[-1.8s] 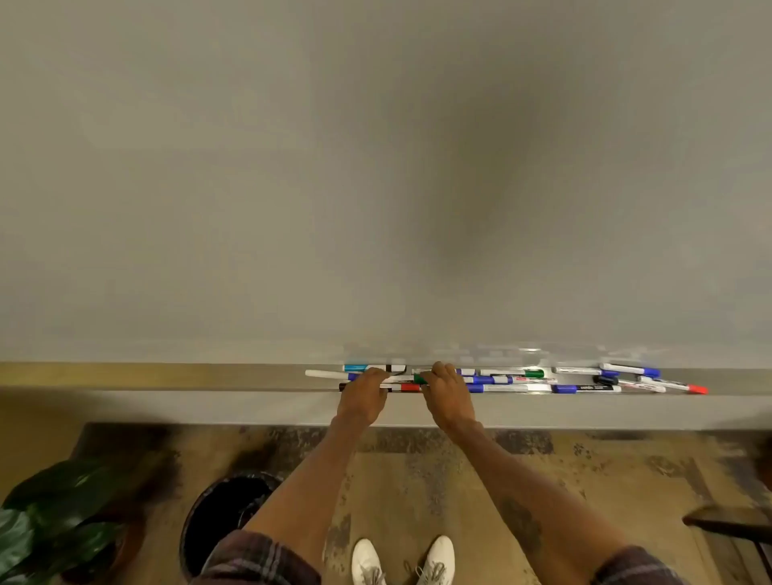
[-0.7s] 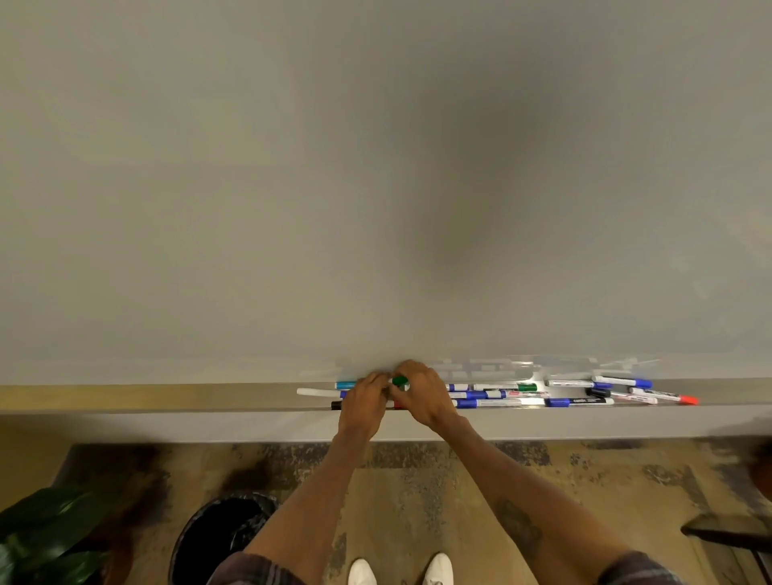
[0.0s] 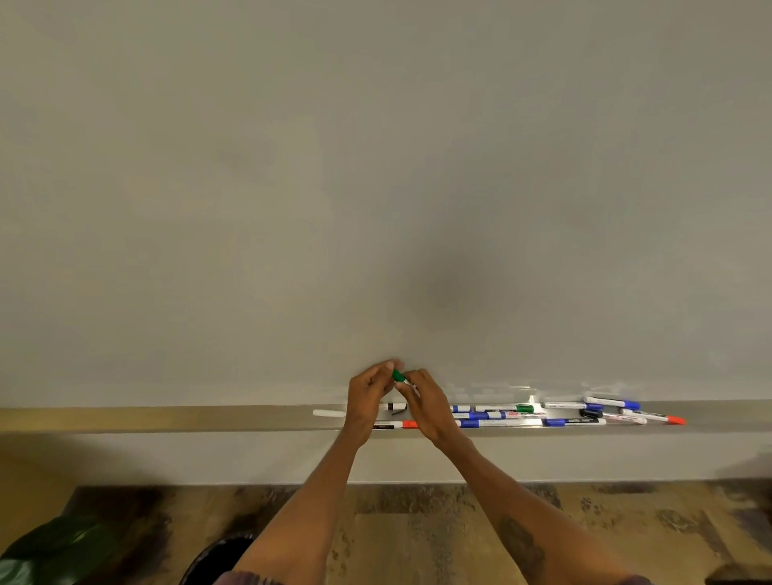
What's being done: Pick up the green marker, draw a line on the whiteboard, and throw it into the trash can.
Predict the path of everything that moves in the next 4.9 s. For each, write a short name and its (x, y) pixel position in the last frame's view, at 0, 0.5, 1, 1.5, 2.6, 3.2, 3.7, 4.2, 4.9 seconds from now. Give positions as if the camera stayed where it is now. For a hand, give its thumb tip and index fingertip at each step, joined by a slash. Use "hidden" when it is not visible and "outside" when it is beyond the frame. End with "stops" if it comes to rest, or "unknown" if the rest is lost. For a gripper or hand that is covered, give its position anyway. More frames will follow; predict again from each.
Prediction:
green marker: (408, 382) (414, 364) (445, 317) (436, 185) outside outside outside (462, 69) (413, 109)
green marker cap: (398, 375) (409, 356) (442, 307) (449, 118) outside outside outside outside (309, 55)
left hand: (390, 368)/(397, 365) (405, 347)/(415, 346) (437, 302)/(452, 303) (431, 91)/(457, 96) outside outside outside outside (287, 45)/(298, 25)
right hand: (399, 383)/(398, 381) (409, 360)/(410, 347) (442, 320)/(441, 302) (442, 193)/(443, 152) outside outside outside (443, 46)/(447, 11) (400, 94)/(377, 78)

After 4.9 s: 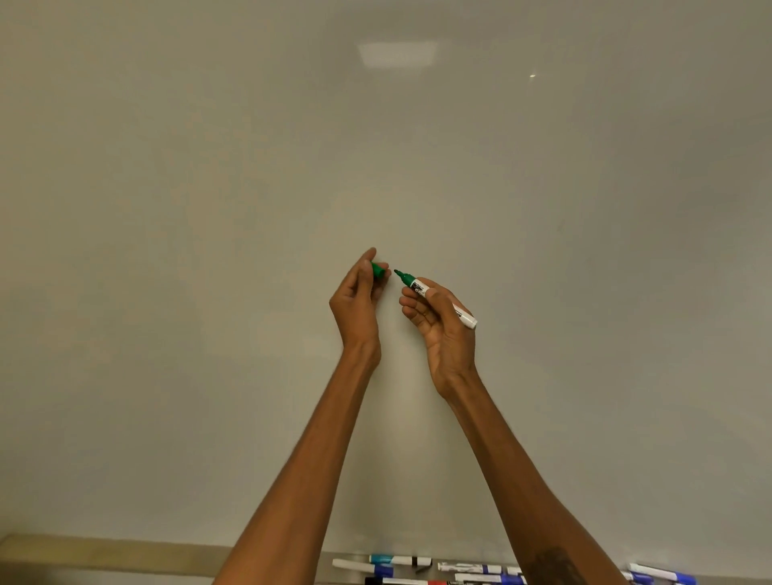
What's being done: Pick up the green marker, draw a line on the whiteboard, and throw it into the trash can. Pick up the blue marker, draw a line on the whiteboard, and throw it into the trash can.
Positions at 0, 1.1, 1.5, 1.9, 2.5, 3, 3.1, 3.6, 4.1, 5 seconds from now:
green marker: (437, 300) (404, 336) (371, 352) (327, 393) (243, 522) outside outside outside outside outside
green marker cap: (378, 271) (377, 326) (353, 341) (300, 380) (196, 502) outside outside outside hidden hidden
left hand: (367, 268)/(373, 257) (365, 323)/(373, 313) (341, 337)/(351, 325) (289, 375)/(301, 364) (186, 491)/(204, 479) outside outside outside outside (326, 577)/(323, 562)
right hand: (429, 293)/(416, 284) (400, 340)/(396, 327) (370, 379)/(370, 348) (330, 404)/(321, 392) (201, 516)/(191, 518) outside outside outside outside (393, 572)/(391, 570)

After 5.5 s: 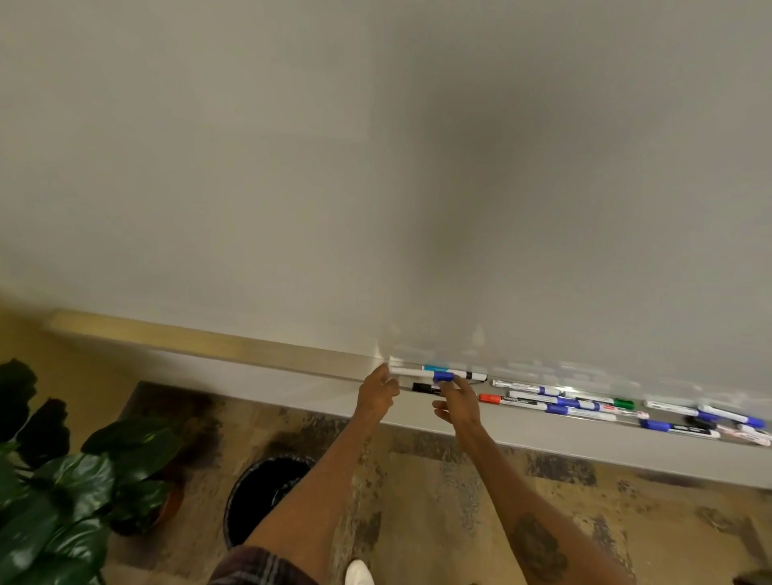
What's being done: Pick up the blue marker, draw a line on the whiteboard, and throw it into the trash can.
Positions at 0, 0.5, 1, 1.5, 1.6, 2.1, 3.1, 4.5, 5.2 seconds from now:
blue marker: (422, 373) (473, 379) (511, 339) (588, 270) (616, 242) outside hidden hidden outside
blue marker cap: (443, 376) (494, 361) (513, 327) (589, 256) (619, 227) outside hidden hidden hidden
left hand: (396, 380)/(392, 370) (439, 389)/(442, 390) (518, 325)/(527, 317) (603, 247)/(621, 242) (638, 220)/(651, 217) outside unknown
right hand: (444, 383)/(446, 378) (482, 367)/(503, 354) (519, 345)/(509, 337) (598, 275)/(589, 245) (630, 252)/(618, 217) outside unknown

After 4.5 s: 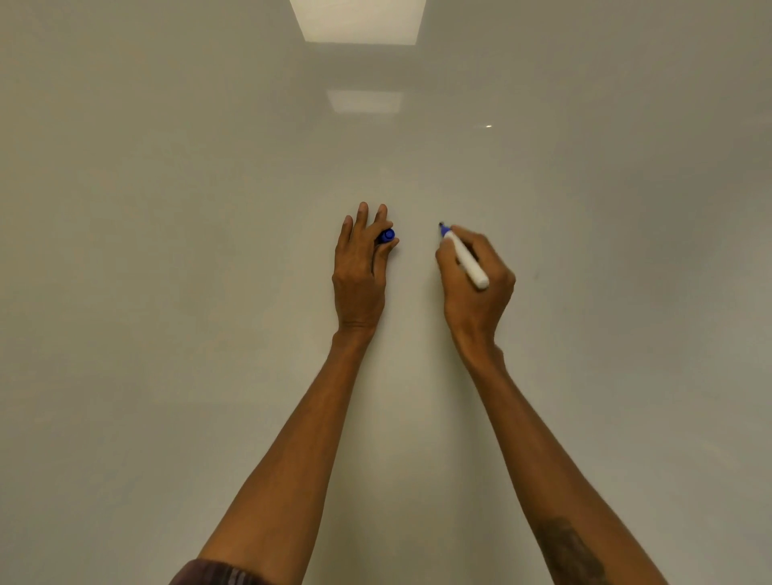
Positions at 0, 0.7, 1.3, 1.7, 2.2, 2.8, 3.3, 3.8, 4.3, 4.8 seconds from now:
blue marker: (464, 257) (451, 302) (422, 314) (400, 328) (367, 340) (315, 380) (216, 435) outside outside outside
blue marker cap: (386, 235) (386, 234) (346, 269) (354, 298) (329, 319) (281, 360) (175, 423) (73, 580) outside outside
left hand: (386, 240)/(371, 213) (391, 243)/(377, 219) (353, 272)/(348, 265) (347, 305)/(352, 293) (307, 328)/(326, 323) (238, 376)/(260, 370) (102, 453)/(134, 444) outside outside outside
right hand: (450, 238)/(453, 226) (437, 293)/(438, 282) (416, 314)/(405, 302) (394, 334)/(383, 322) (358, 357)/(355, 344) (283, 406)/(283, 392) (151, 473)/(154, 462) outside outside outside

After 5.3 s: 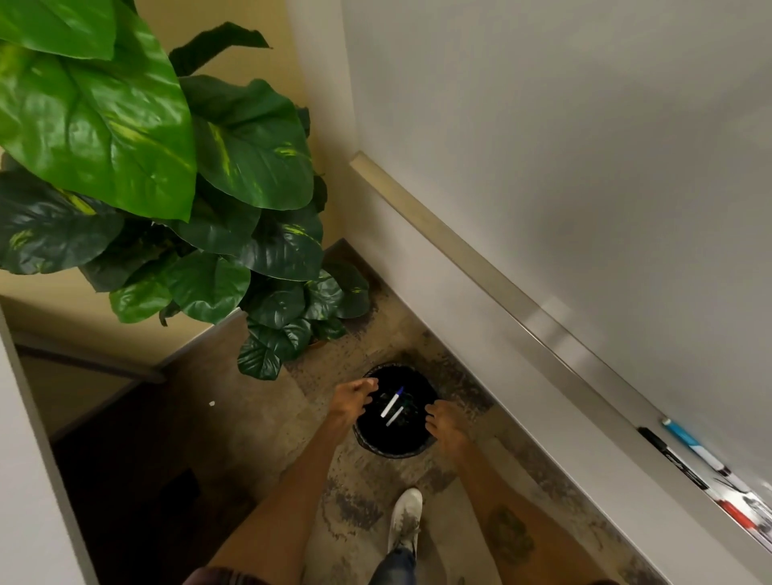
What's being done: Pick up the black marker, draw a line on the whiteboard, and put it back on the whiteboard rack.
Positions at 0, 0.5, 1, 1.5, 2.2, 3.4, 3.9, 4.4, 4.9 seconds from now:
black marker: (678, 462) (678, 462) (678, 462) (678, 462) (710, 462) outside hidden hidden hidden
black marker cap: (650, 438) (650, 438) (650, 438) (650, 438) (676, 432) outside hidden hidden hidden
left hand: (371, 384)/(376, 384) (477, 387)/(481, 387) (638, 445)/(632, 435) (661, 457)/(650, 429) (677, 426)/(673, 416) outside unknown
right hand: (429, 410)/(428, 409) (496, 402)/(495, 396) (690, 490)/(693, 479) (709, 509)/(712, 500) (761, 500)/(757, 506) outside unknown

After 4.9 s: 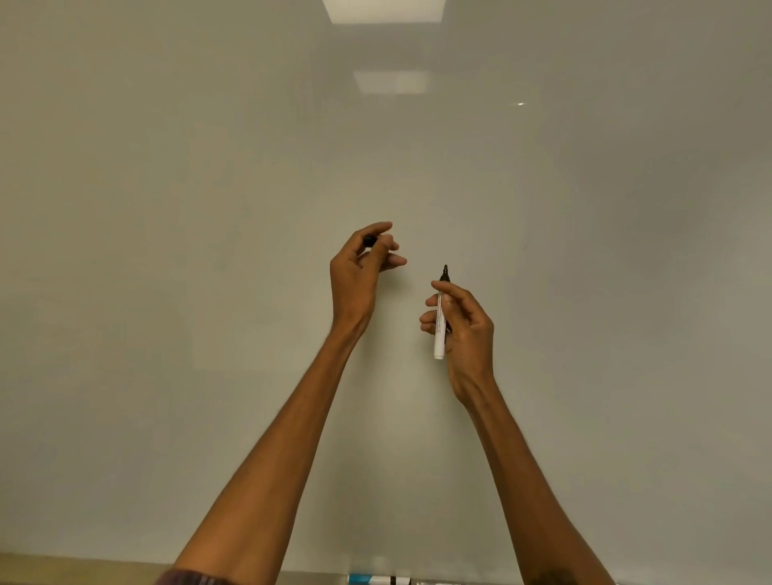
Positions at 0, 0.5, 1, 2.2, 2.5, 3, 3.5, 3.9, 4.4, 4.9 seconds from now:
black marker: (442, 314) (482, 283) (470, 260) (430, 209) (422, 273) (438, 224) (434, 279) (389, 305) (364, 334) (347, 342)
black marker cap: (370, 241) (357, 214) (365, 219) (364, 220) (364, 221) (365, 222) (357, 239) (320, 278) (315, 311) (314, 326)
left hand: (381, 237)/(387, 234) (378, 190)/(371, 210) (365, 193)/(348, 164) (382, 200)/(344, 161) (381, 199)/(341, 164) (382, 201)/(345, 166) (373, 215)/(345, 181) (298, 254)/(351, 245) (307, 284)/(354, 280) (308, 294)/(340, 315)
right hand: (446, 296)/(435, 282) (459, 269)/(465, 250) (458, 241)/(447, 232) (415, 203)/(423, 186) (411, 258)/(417, 245) (428, 219)/(437, 201) (417, 270)/(416, 257) (381, 300)/(368, 290) (353, 328)/(343, 319) (338, 339)/(335, 331)

